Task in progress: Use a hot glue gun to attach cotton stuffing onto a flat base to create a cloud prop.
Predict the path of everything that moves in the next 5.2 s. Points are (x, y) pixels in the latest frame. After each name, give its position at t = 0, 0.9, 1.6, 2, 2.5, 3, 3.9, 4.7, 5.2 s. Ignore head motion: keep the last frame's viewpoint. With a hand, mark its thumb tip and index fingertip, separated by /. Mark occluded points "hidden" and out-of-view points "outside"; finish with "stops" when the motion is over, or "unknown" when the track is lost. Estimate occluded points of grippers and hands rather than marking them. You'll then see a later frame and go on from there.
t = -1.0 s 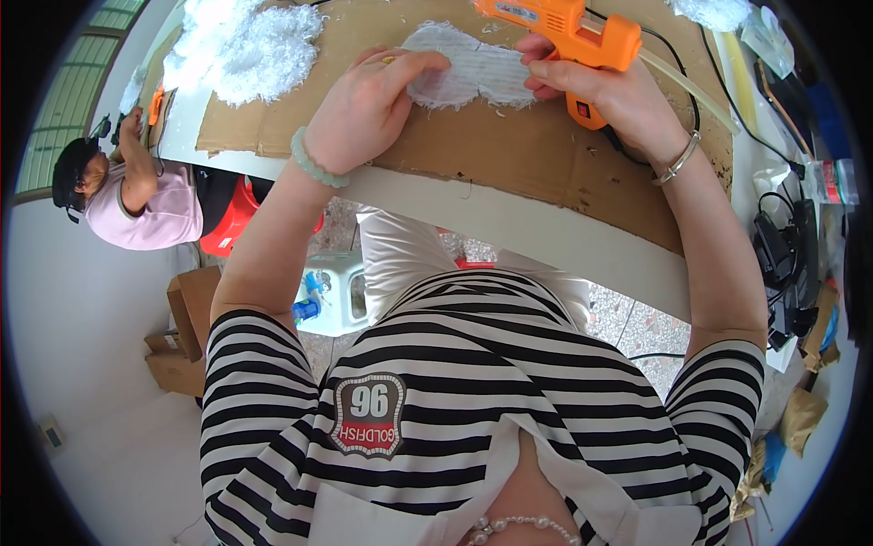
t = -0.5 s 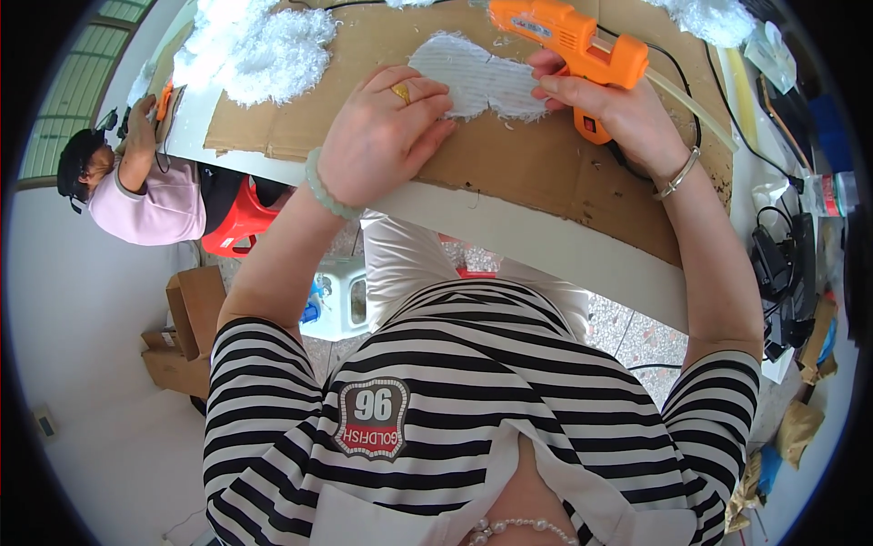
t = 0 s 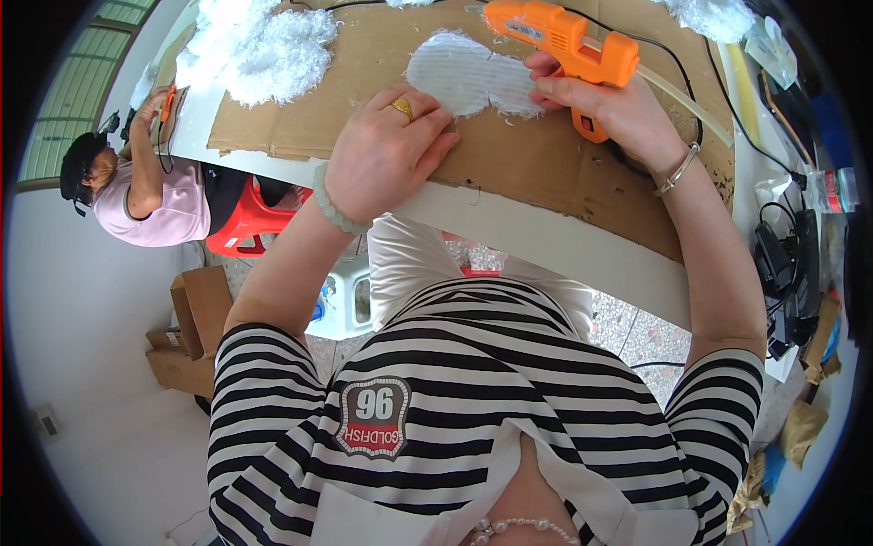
orange hot glue gun: (573, 48) (573, 48) (636, 27) (646, 32) (603, 52) (622, 63) (548, 39) (568, 48) (585, 56)
left hand: (446, 137)/(444, 120) (446, 135)/(437, 107) (409, 91)/(407, 87) (421, 98)/(419, 93) (444, 126)/(444, 104) (468, 117)/(471, 96) (479, 156)/(490, 107) (479, 147)/(486, 103) (486, 135)/(471, 110)
right hand: (547, 82)/(537, 66) (548, 83)/(538, 69) (598, 41)/(575, 27) (594, 37)/(576, 34) (583, 88)/(572, 78) (606, 99)/(614, 99) (529, 74)/(542, 63) (557, 83)/(562, 67) (570, 89)/(584, 84)

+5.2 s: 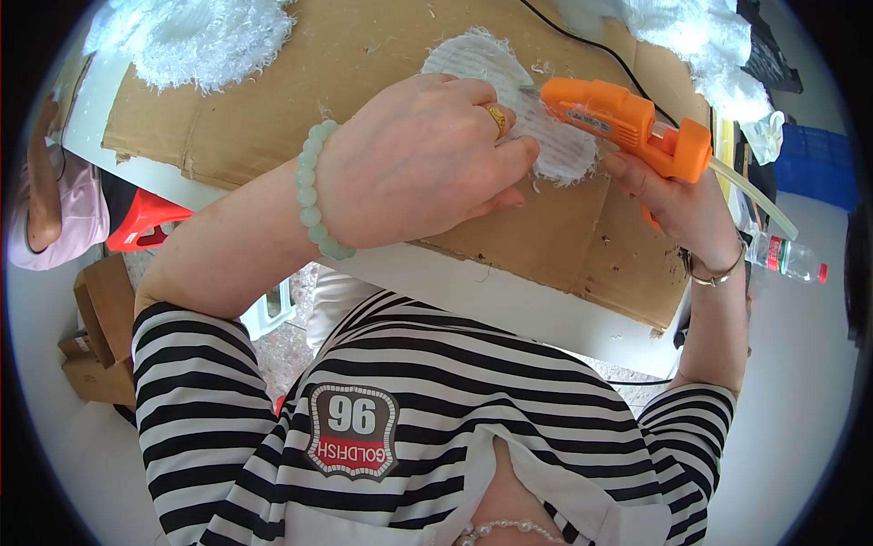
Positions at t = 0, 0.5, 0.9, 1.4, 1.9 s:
left hand: (499, 189)/(491, 157) (481, 193)/(507, 146) (483, 195)/(509, 148) (483, 191)/(507, 148) (503, 139)/(509, 120)
right hand: (608, 161)/(610, 147) (624, 177)/(622, 146) (617, 177)/(615, 144) (621, 181)/(618, 149) (623, 180)/(624, 162)

